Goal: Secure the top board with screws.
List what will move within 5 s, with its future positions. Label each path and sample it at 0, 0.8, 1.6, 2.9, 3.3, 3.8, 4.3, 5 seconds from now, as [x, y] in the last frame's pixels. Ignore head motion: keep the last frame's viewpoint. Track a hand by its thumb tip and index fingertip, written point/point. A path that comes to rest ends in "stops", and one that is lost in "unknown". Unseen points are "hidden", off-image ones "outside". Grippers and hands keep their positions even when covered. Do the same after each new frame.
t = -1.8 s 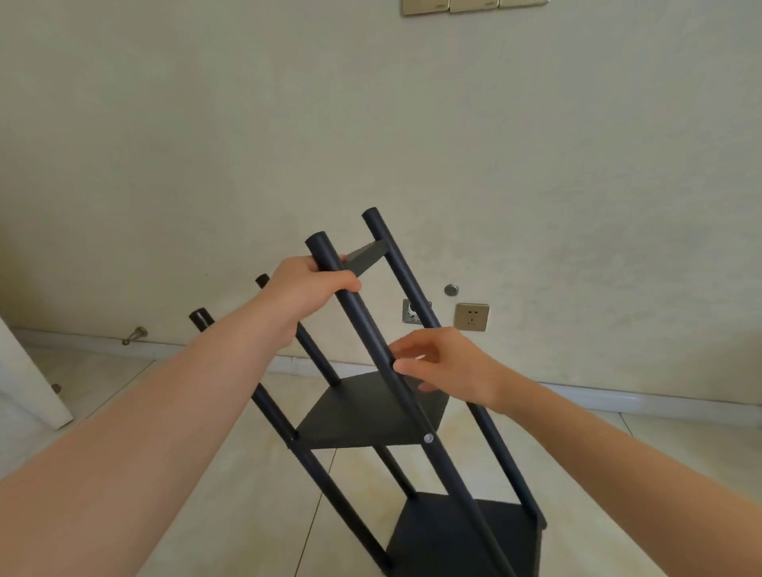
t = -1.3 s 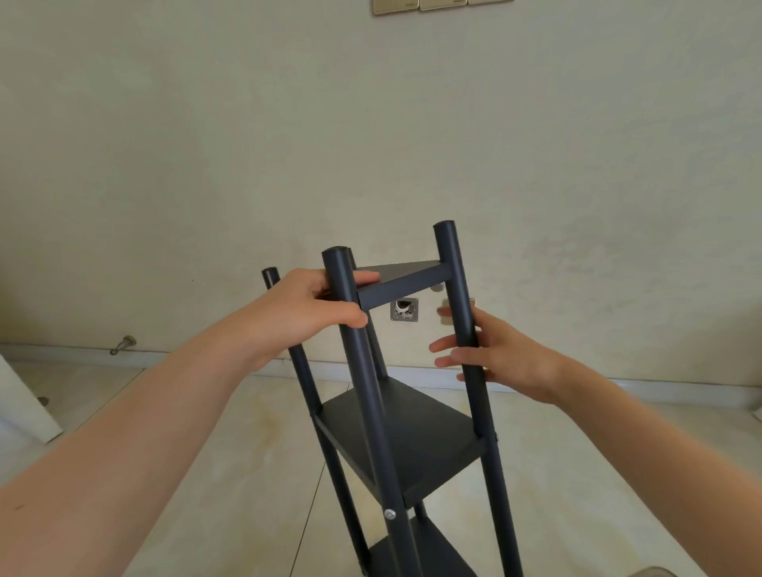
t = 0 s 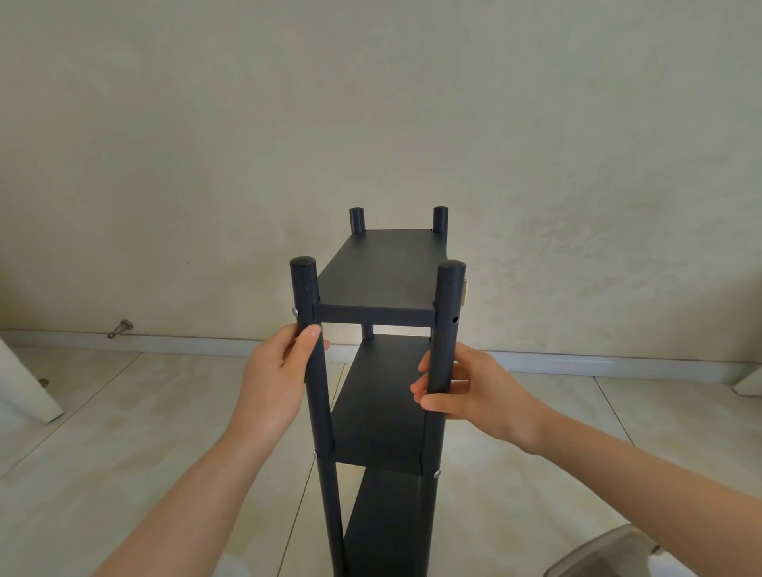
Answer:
black three-tier shelf rack: [381, 393] [377, 402] [391, 382] [396, 383] [399, 379] [404, 378] [407, 378] [410, 363]
translucent gray plastic box: [607, 557] [607, 557] [607, 557] [607, 557] outside [523, 568] outside outside
left hand: [309, 323]/[325, 335] [305, 352]/[297, 373] [411, 358]/[412, 352] [414, 357]/[420, 344] [417, 354]/[424, 343] [421, 358]/[420, 343] [419, 356]/[428, 350] [414, 360]/[413, 363]
right hand: [421, 401]/[424, 373] [415, 409]/[409, 389] [410, 407]/[408, 393] [527, 538]/[552, 562] [549, 572]/[570, 566] outside/[475, 539] [456, 566]/outside [483, 572]/[474, 555]

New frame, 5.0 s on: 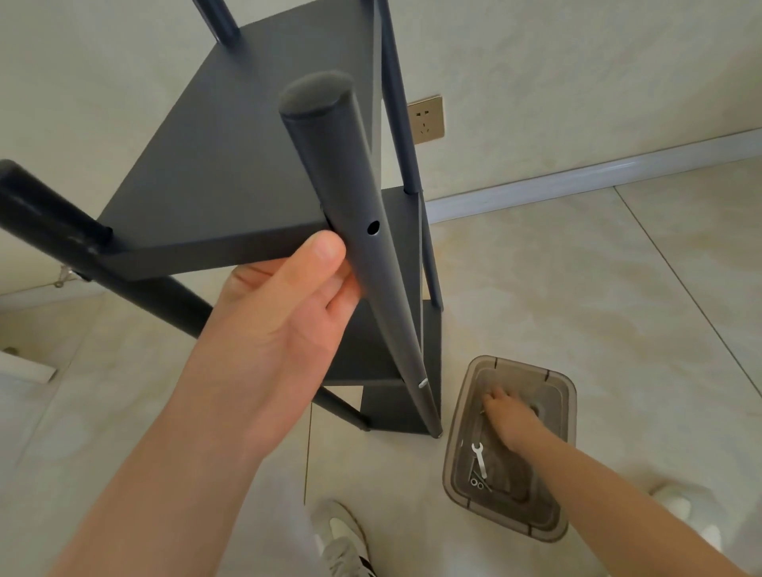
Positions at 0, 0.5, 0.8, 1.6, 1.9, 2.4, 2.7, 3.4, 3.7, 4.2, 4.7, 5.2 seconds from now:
black three-tier shelf rack: [333, 250] [335, 255] [314, 281] [306, 308] [309, 308] [309, 306] [306, 309] [312, 301] [313, 302] [311, 301] [312, 298] [306, 309]
silver bolt: hidden hidden hidden [396, 322] [405, 259] [421, 254] [418, 247] [409, 234] [401, 231] [397, 227] [393, 226] [400, 228]
left hand: [337, 243]/[342, 247] [347, 243]/[346, 256] [350, 245]/[368, 211] [344, 236]/[365, 219] [339, 234]/[365, 205] [348, 227]/[359, 206] [343, 230]/[354, 201] [353, 221]/[356, 201] [354, 223]/[360, 201] [353, 226]/[363, 203] [354, 224]/[365, 202] [344, 233]/[365, 202]
right hand: [503, 417]/[492, 403] [513, 412]/[504, 416] [498, 396]/[491, 395] [413, 354]/[443, 341] [411, 289]/[442, 282] [425, 272]/[453, 271] [423, 265]/[459, 272] [401, 239]/[426, 240] [396, 236]/[415, 239] [391, 230]/[407, 238] [392, 228]/[408, 235] [366, 226]/[411, 218]

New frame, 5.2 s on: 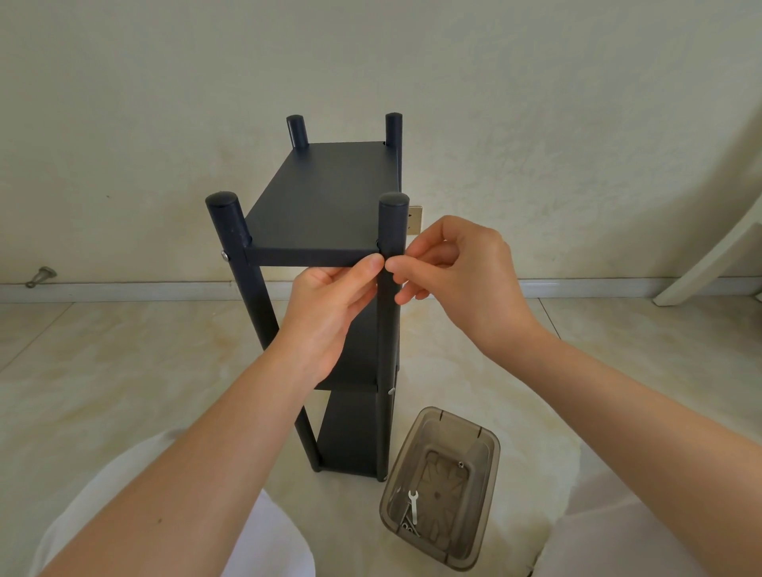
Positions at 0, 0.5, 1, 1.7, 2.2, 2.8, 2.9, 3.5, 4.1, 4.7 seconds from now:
black three-tier shelf rack: [339, 297] [339, 298] [339, 299] [336, 300] [333, 298] [331, 297] [331, 296] [331, 291] [343, 282] [355, 276]
silver bolt: [402, 260] [405, 262] [404, 262] [397, 262] [388, 263] stops
left hand: [373, 259]/[382, 249] [373, 258]/[380, 253] [373, 260]/[382, 257] [365, 259]/[369, 263] [395, 263]/[367, 237] [389, 258]/[366, 235] [388, 256]/[369, 233] [386, 255]/[368, 227] [386, 253]/[367, 235] [390, 252]/[364, 243]
right hand: [387, 256]/[409, 255] [411, 263]/[409, 264] [412, 258]/[410, 264] [398, 255]/[386, 216] [387, 262]/[375, 228] [391, 225]/[376, 241] [386, 229]/[373, 244] [416, 303]/[402, 311] [416, 472]/[421, 479] [411, 522]/[403, 522]

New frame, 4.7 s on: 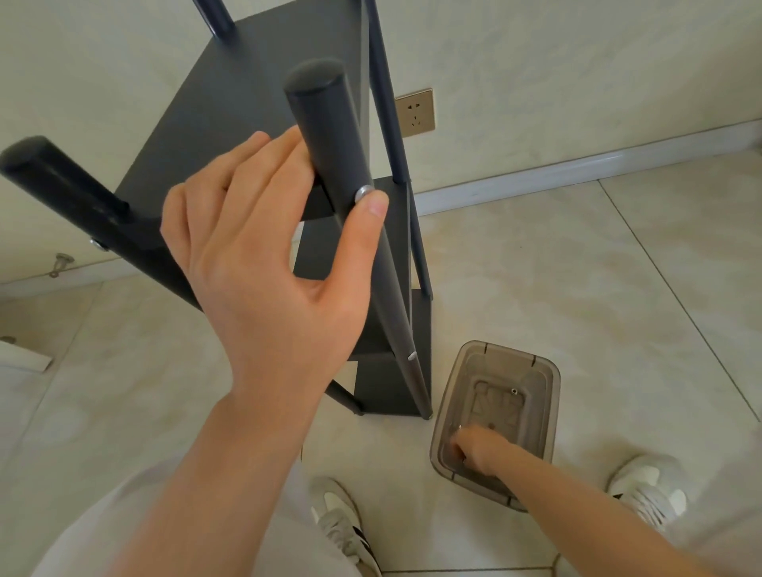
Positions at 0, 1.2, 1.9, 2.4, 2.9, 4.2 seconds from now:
black three-tier shelf rack: [316, 232] [314, 235] [313, 235] [317, 234] [312, 251] [257, 326]
silver bolt: [364, 193] [365, 194] [365, 196] [364, 197] [348, 197] [58, 285]
left hand: [358, 181]/[322, 170] [358, 178]/[329, 175] [360, 178]/[331, 170] [362, 183]/[332, 167] [341, 186]/[306, 145] [63, 286]/[67, 267]
right hand: [467, 456]/[460, 455] [479, 456]/[469, 445] [535, 358]/[524, 353] [512, 304]/[516, 310] [417, 276]/[414, 291] [357, 317]/[361, 319]

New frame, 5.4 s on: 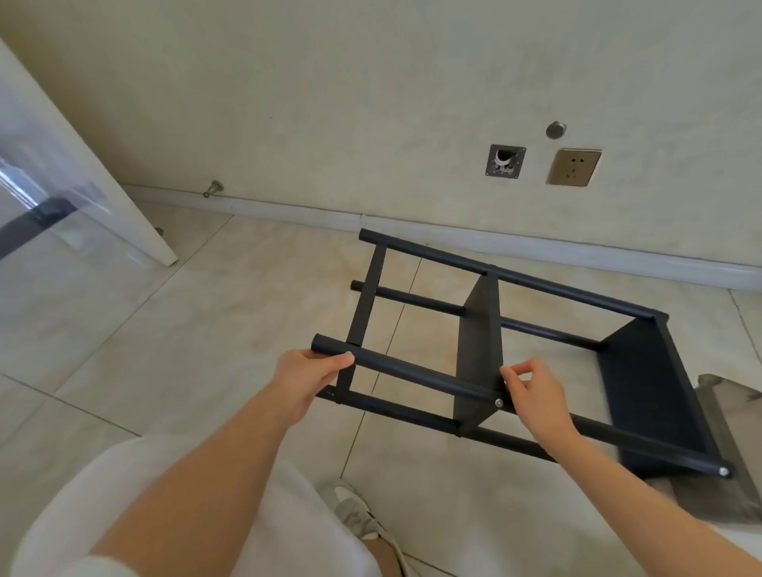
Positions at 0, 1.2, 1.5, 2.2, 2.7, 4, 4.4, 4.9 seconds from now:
black three-tier shelf rack: [482, 351] [460, 366] [458, 356] [462, 332] [459, 321] [448, 324] [449, 318] [453, 317]
silver bolt: [349, 355] [335, 405] [337, 395] [359, 381] [366, 377] [368, 378] [373, 383] [374, 384]
small silver nut: hidden [474, 387] [469, 376] [451, 341] [438, 317] hidden hidden hidden
left hand: [351, 359]/[342, 355] [336, 409]/[335, 406] [337, 396]/[325, 383] [361, 381]/[350, 374] [371, 375]/[362, 368] [370, 374]/[357, 377] [376, 378]/[363, 379] [377, 380]/[363, 381]
right hand: [503, 369]/[509, 373] [467, 391]/[476, 391] [464, 382]/[472, 379] [476, 352]/[485, 348] [433, 322]/[443, 315] [354, 269]/[357, 276] [352, 273]/[356, 278] [350, 276]/[355, 281]

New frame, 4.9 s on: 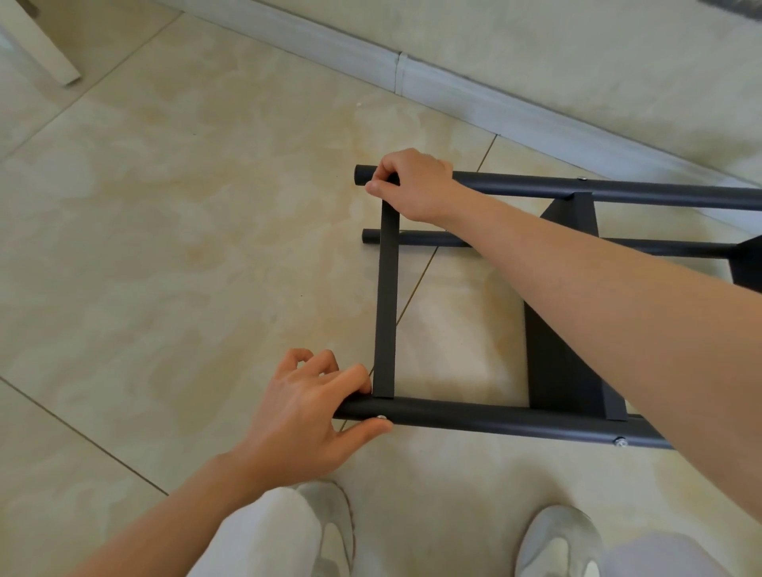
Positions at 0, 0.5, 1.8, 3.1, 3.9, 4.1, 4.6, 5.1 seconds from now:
black three-tier shelf rack: [568, 319] [566, 319] [566, 302] stops
small silver nut: hidden hidden [419, 375] hidden hidden hidden [399, 391] [399, 392]
left hand: [389, 415]/[362, 403] [394, 415]/[400, 341] [397, 408]/[399, 351] stops
right hand: [367, 177]/[373, 188] [368, 179]/[375, 187] [417, 373]/[407, 373] [386, 388]/[377, 394] [387, 384]/[384, 391] [385, 384]/[380, 392] stops

